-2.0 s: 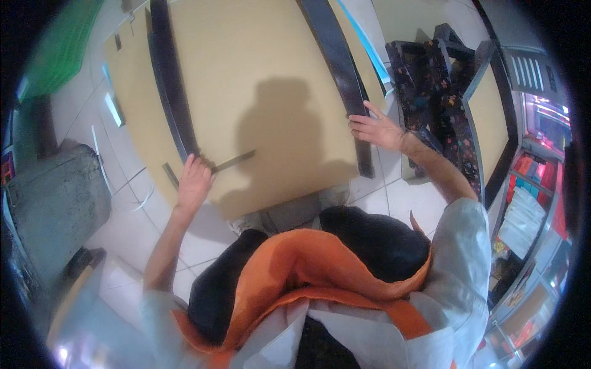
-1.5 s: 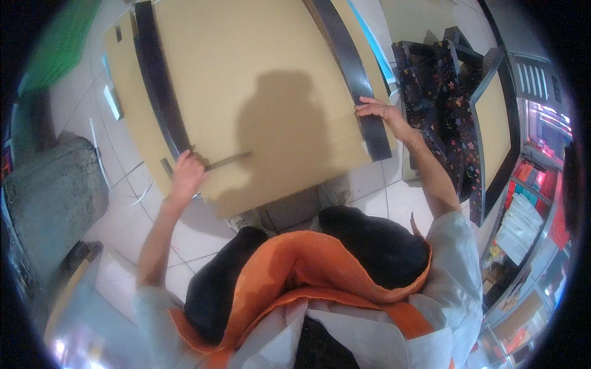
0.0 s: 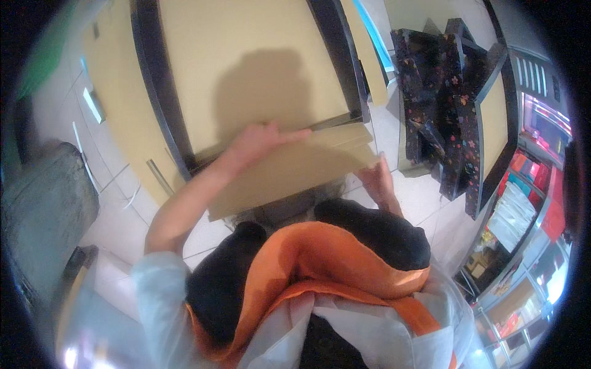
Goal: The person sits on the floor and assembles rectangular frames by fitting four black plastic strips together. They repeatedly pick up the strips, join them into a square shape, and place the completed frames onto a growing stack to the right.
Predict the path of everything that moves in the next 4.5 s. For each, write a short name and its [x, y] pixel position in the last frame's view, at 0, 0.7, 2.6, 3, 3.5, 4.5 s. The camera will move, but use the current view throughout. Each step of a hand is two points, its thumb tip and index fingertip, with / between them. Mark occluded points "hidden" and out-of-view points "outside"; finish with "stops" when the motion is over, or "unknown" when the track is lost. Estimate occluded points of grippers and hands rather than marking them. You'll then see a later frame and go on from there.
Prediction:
black floral cardboard box tray: [254, 55] [246, 57] [254, 93] [253, 103] [255, 110] [252, 105]
left hand: [275, 138]/[307, 135] [250, 120]/[249, 111] [160, 59]/[154, 51] [145, 61]/[154, 68] [167, 68]/[163, 66] [161, 63]/[142, 65]
right hand: [377, 154]/[363, 150] [333, 127]/[321, 111] [313, 6]/outside [315, 17]/[306, 2] [316, 13]/[313, 10] [307, 15]/outside

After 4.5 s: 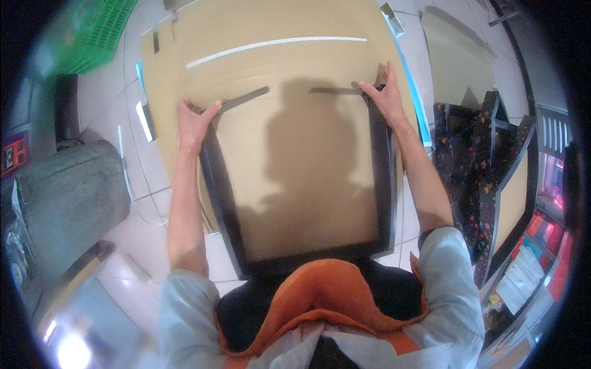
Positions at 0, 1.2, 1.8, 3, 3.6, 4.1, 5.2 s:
black floral cardboard box tray: [297, 166] [299, 185] [304, 179] [303, 176] [294, 176] [293, 177] [531, 223]
left hand: [215, 106]/[194, 100] [239, 125]/[237, 102] [268, 126]/[262, 90] [256, 103]/[257, 96] [206, 113]/[206, 108] [206, 134]/[192, 112] [285, 213]/[291, 184]
right hand: [358, 82]/[385, 64] [361, 113]/[345, 81] [358, 112]/[352, 81] [357, 89]/[352, 81] [367, 90]/[360, 79] [370, 107]/[378, 81] [490, 287]/[487, 279]

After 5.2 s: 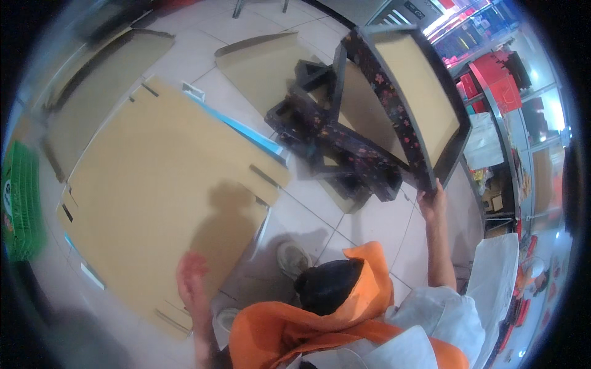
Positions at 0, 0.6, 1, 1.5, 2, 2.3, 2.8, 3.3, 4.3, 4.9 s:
black floral cardboard box tray: [411, 101] [342, 127] stops
black floral cardboard box tray: [166, 198] [166, 198] [167, 212] [168, 213] [172, 210] [166, 227] [204, 225] [203, 225] [201, 222] [191, 215]
left hand: [191, 273]/[185, 253] [153, 299]/[140, 301] [146, 296]/[137, 305] [141, 295]/[139, 301] [128, 304]/[126, 308] [133, 332]/[128, 326] [177, 323]/[168, 317] [170, 297]/[159, 293] [199, 334]/[189, 307] [194, 317]/[190, 307]
right hand: [436, 178]/[429, 176] [339, 221]/[325, 215] outside [232, 151]/[236, 124] [244, 143]/[254, 131] [255, 139]/[259, 135] [285, 175]/[280, 160] [264, 179]/[265, 171] [320, 206]/[294, 204] [292, 208]/[282, 208]

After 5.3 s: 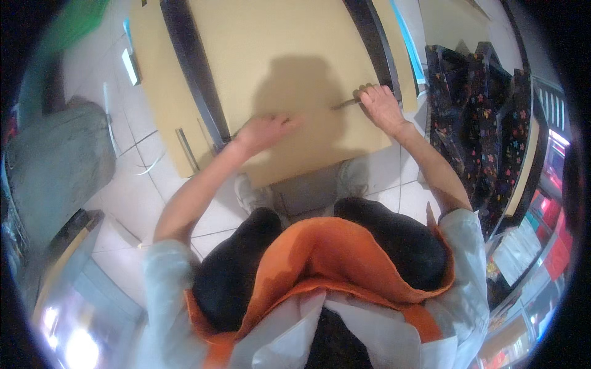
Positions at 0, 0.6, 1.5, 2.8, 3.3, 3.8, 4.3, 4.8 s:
black floral cardboard box tray: [286, 51] [284, 52] [285, 43] [275, 35] [285, 87] [286, 77] [287, 83] [286, 94]
left hand: [282, 129]/[300, 118] [312, 115]/[341, 106] [310, 116]/[343, 117] [255, 151]/[242, 133] [236, 211]/[232, 196] [237, 192]/[232, 165] [215, 26]/[206, 31] [206, 35]/[199, 43]
right hand: [367, 102]/[360, 94] [365, 103]/[359, 96] [376, 133]/[377, 118] [377, 107]/[376, 90] [373, 179]/[376, 171] [376, 152]/[374, 130] [348, 6]/[353, 5] [344, 16]/[344, 19]

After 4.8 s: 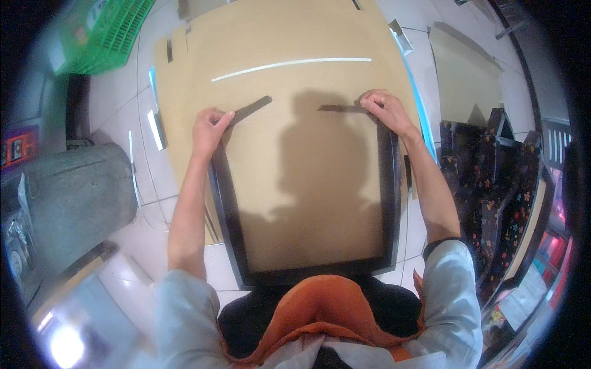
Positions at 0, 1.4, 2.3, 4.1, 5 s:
black floral cardboard box tray: [305, 184] [310, 194] [310, 195] [338, 167] [532, 232]
left hand: [233, 114]/[226, 118] [209, 152]/[221, 136] [269, 138]/[266, 109] [229, 238]/[230, 234] [245, 203]/[243, 188]
right hand: [365, 104]/[365, 104] [387, 117]/[380, 110] [343, 119]/[335, 97] [402, 246]/[419, 224] [505, 311]/[502, 304]

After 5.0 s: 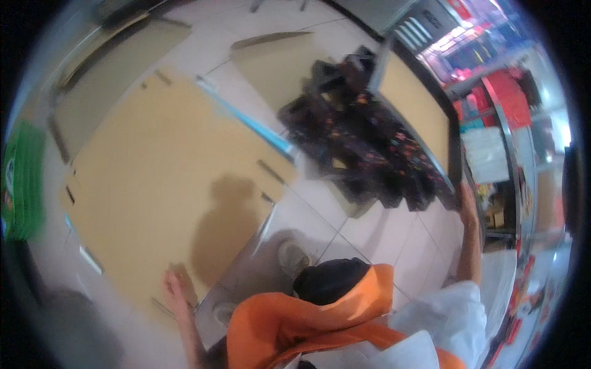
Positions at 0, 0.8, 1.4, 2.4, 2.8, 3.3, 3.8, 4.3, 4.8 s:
black floral cardboard box tray: [417, 115] [408, 129] stops
black floral cardboard box tray: [171, 189] [159, 204] [175, 227] [188, 219] [200, 225] [194, 229] [195, 216] [193, 214] [191, 211]
left hand: [173, 273]/[169, 266] [137, 289]/[138, 295] [144, 335]/[143, 329] [164, 282]/[153, 285] [178, 302]/[172, 285] [184, 318]/[177, 303] [198, 300]/[193, 296] [195, 299]/[193, 292] [227, 267]/[233, 255]
right hand: [465, 183]/[458, 182] [254, 141]/[262, 128] [290, 168]/[286, 160] [274, 193]/[277, 175] [279, 190]/[273, 169] [324, 210]/[299, 212] [314, 204]/[295, 209] [303, 189]/[291, 184] [275, 210]/[266, 209]

